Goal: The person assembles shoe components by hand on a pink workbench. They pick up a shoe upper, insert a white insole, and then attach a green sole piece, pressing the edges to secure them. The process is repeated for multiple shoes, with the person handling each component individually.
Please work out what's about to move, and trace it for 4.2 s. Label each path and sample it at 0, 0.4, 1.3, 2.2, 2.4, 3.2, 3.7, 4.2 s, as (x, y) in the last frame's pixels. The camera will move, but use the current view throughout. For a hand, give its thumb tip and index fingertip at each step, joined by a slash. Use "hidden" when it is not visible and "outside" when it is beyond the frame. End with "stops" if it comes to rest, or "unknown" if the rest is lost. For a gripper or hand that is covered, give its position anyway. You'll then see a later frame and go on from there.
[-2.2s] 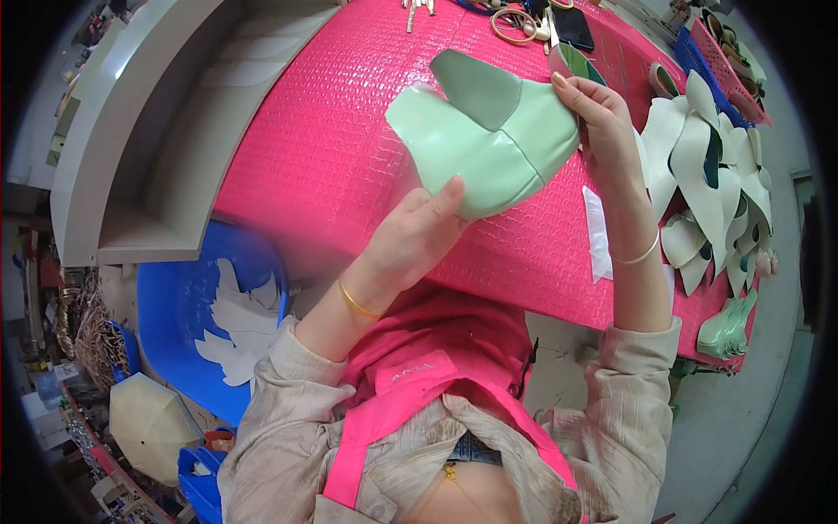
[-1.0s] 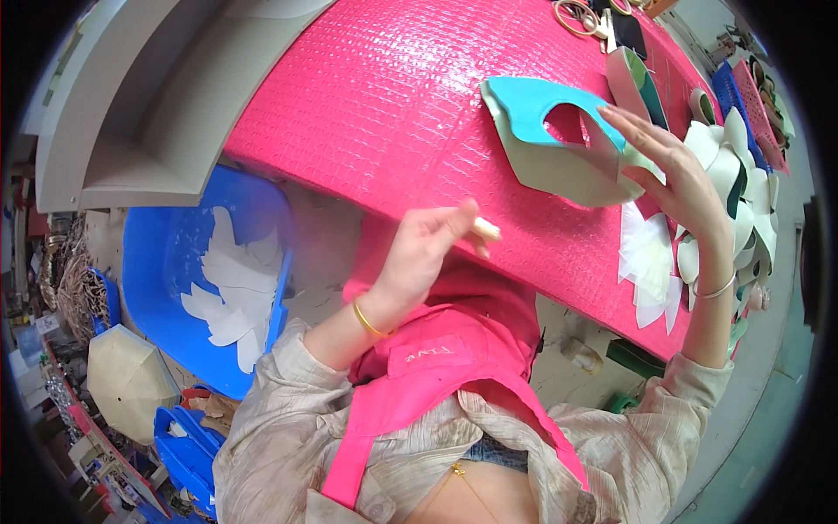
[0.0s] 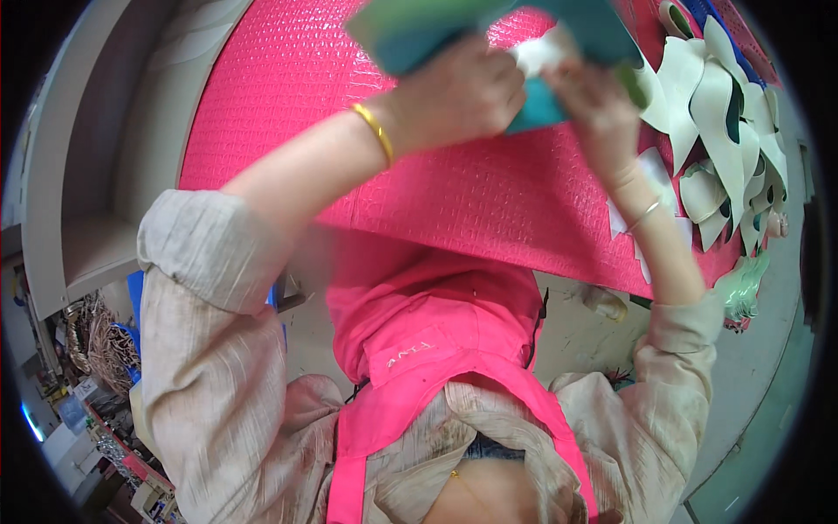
mint green shoe upper with teal lining: (504, 50) (444, 101) (449, 107) (475, 100) (543, 93) (549, 104) (541, 99) (599, 93)
left hand: (497, 101)/(496, 97) (474, 142)/(460, 132) (487, 172)/(492, 141) (550, 172)/(557, 139) (550, 163)/(553, 150) (513, 183)/(525, 168) (539, 182)/(551, 154) (548, 177)/(542, 171)
right hand: (564, 99)/(553, 83) (516, 127)/(514, 113) (514, 126)/(514, 110) (549, 112)/(544, 98) (554, 80)/(534, 50) (557, 144)/(549, 121) (558, 132)/(547, 111) (605, 136)/(603, 121)

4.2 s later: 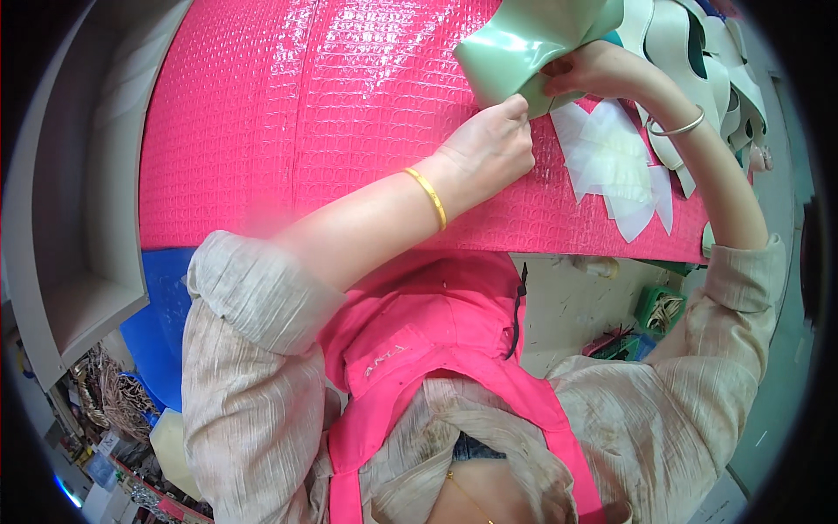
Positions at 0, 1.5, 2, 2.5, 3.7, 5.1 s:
mint green shoe upper with teal lining: (534, 46) (412, 83) (413, 83) (395, 84) (386, 92) (406, 82)
left hand: (494, 148)/(487, 143) (428, 185)/(432, 152) (432, 181)/(439, 150) (387, 196)/(392, 176) (434, 180)/(419, 145) (459, 144)/(445, 107)
right hand: (550, 91)/(546, 76) (450, 130)/(421, 100) (463, 127)/(430, 100) (442, 123)/(422, 97) (437, 114)/(396, 95) (417, 67)/(399, 53)

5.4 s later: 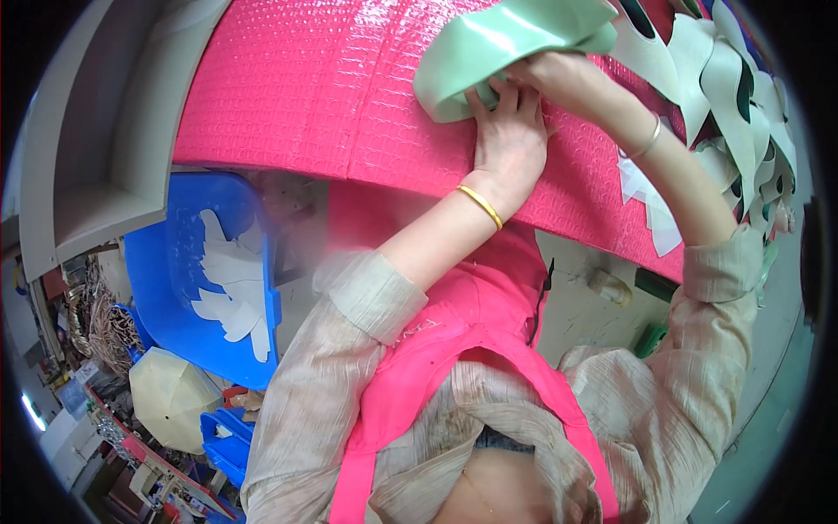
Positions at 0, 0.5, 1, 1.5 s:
mint green shoe upper with teal lining: (504, 46) (495, 25) (489, 97) (487, 61)
left hand: (541, 121)/(529, 92) (417, 124)/(413, 106) (491, 188)/(501, 150) (556, 159)/(556, 125)
right hand: (523, 73)/(497, 57) (446, 127)/(436, 82) (577, 164)/(573, 150) (584, 39)/outside

